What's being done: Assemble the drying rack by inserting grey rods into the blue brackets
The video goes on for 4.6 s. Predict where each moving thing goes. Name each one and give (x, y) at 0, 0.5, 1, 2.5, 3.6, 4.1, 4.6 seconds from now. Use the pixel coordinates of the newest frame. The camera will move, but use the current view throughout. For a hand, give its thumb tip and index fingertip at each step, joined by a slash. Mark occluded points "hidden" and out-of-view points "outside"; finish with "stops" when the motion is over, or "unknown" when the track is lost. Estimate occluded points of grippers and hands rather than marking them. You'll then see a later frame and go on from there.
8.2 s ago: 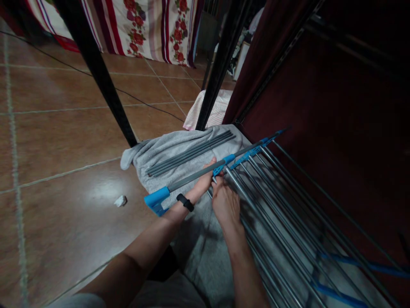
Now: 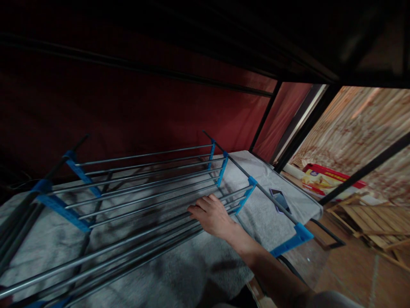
grey rod drying rack with blue brackets: (170, 201) (172, 201) (161, 205) (159, 214) stops
right hand: (190, 217)/(189, 213) (191, 216)/(191, 214) (140, 245)/(127, 239) (106, 264)/(106, 251) (98, 264)/(116, 255) stops

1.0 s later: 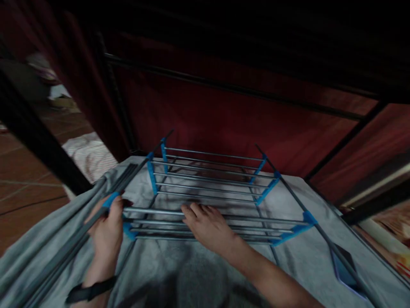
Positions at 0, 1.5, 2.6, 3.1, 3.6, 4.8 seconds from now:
grey rod drying rack with blue brackets: (208, 197) (208, 203) (206, 202) (205, 204) stops
left hand: (121, 197)/(125, 200) (95, 208)/(118, 193) (93, 204)/(122, 194) (90, 208)/(122, 193) unknown
right hand: (187, 221)/(181, 211) (167, 222)/(168, 213) (164, 219)/(172, 219) stops

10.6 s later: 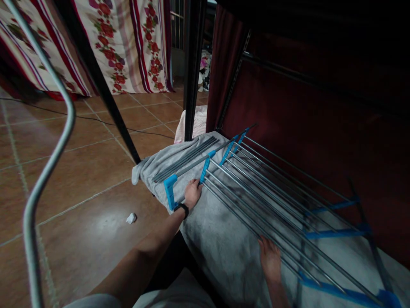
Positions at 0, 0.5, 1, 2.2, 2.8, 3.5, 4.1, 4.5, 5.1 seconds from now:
grey rod drying rack with blue brackets: (266, 201) (264, 201) (265, 200) (265, 200) (266, 200) (264, 199) (265, 197) (259, 193) (263, 189)
left hand: (201, 185)/(202, 183) (200, 185)/(201, 184) (201, 185)/(201, 184) (201, 185)/(201, 184) (201, 184)/(201, 183) (201, 184)/(201, 184) (201, 182)/(200, 184) (203, 182)/(199, 175) (208, 175)/(206, 164)

